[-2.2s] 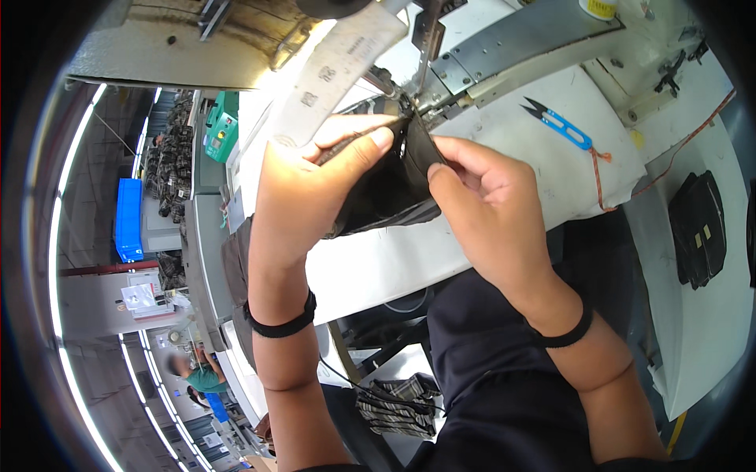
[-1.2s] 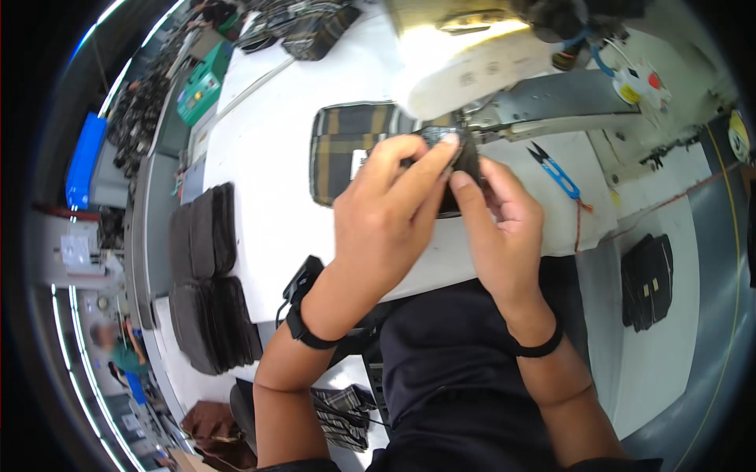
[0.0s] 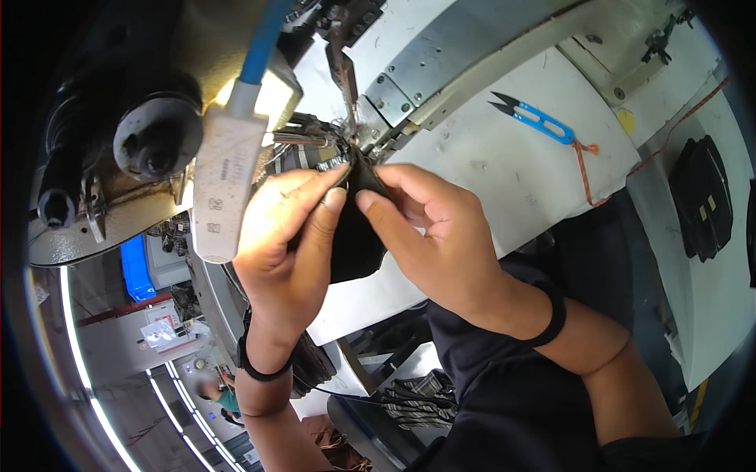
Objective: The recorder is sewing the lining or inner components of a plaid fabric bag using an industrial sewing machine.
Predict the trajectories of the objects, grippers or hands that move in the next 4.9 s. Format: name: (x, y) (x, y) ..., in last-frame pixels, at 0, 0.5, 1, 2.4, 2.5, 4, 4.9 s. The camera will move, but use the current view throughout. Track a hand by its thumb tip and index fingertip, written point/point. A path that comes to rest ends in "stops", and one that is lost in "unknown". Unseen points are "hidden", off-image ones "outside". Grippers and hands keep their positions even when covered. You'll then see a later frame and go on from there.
plaid fabric bag: (351, 224) (333, 226) (319, 179) (333, 174) (329, 167) (383, 273) (370, 235)
left hand: (334, 196)/(338, 165) (313, 185)/(312, 166) (350, 190)/(346, 168) (363, 201)/(359, 182) (359, 197)/(356, 177) (349, 191)/(345, 167) (349, 263)/(341, 230)
right hand: (368, 201)/(361, 189) (369, 230)/(362, 200) (374, 217)/(364, 199) (391, 194)/(383, 166) (387, 190)/(380, 163) (380, 180)/(398, 193) (374, 196)/(381, 218)

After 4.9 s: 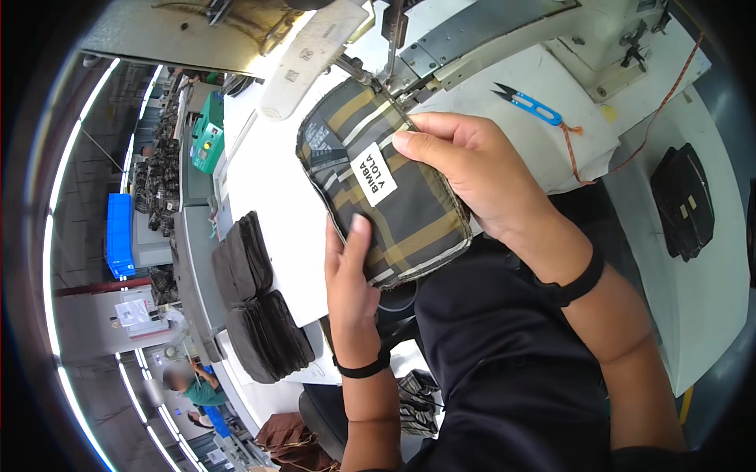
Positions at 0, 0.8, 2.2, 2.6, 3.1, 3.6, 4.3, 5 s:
plaid fabric bag: (380, 186) (363, 171) (354, 124) (356, 200) (357, 199) (394, 219) (411, 253) (413, 254)
blue thread snips: hidden hidden (511, 95) (427, 157) (451, 145) (473, 123) stops
left hand: (354, 218)/(347, 194) (321, 217)/(298, 184) (331, 163)/(333, 190) (346, 242)/(345, 265) (353, 243)/(350, 263) (362, 254)/(354, 272) (367, 274)/(347, 280) (366, 273)/(350, 279)
right hand: (397, 136)/(399, 160) (421, 149)/(421, 154) (531, 100)/(513, 82) (422, 164)/(433, 158) (447, 157)/(448, 142) (627, 221)/(623, 211) (596, 190)/(587, 193) (609, 184)/(600, 187)

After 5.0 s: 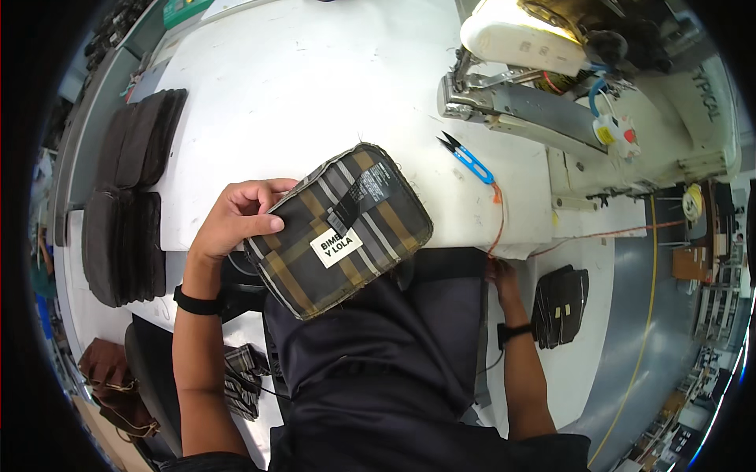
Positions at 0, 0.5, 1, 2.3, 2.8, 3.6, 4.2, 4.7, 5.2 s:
plaid fabric bag: (339, 231) (357, 225) (357, 198) (367, 212) (364, 219) (352, 220) (354, 219) (353, 222) (349, 208)
left hand: (281, 225)/(259, 221) (303, 217)/(278, 220) (273, 205)/(253, 150) (356, 169)/(381, 134) (359, 173)/(392, 140) (332, 200)/(370, 130) (328, 203)/(375, 132) (332, 204)/(370, 136) (338, 206)/(367, 140)
right hand: (503, 262)/(493, 260) (459, 228)/(463, 207) (404, 241)/(395, 225) (403, 205)/(402, 211) (393, 210)/(403, 208) (359, 203)/(369, 210) (362, 205)/(372, 215) (354, 210)/(367, 218) (360, 197)/(361, 202)

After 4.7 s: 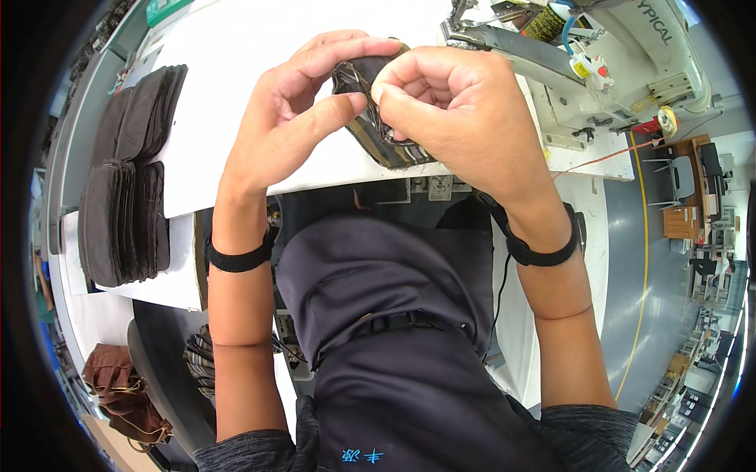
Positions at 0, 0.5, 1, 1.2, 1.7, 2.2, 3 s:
plaid fabric bag: (378, 118) (373, 108) (388, 114) (400, 178) (307, 85) (295, 91) (278, 55)
left hand: (359, 103)/(388, 53) (362, 110)/(386, 55) (375, 95)/(399, 60) (389, 98)/(410, 63) (227, 42)/(228, 41) (235, 99)/(237, 124) (211, 47)/(213, 81)
right hand: (382, 101)/(391, 112) (384, 95)/(384, 101) (420, 99)/(426, 77) (420, 99)/(425, 79) (459, 259)/(451, 229) outside (506, 119)/(501, 115)

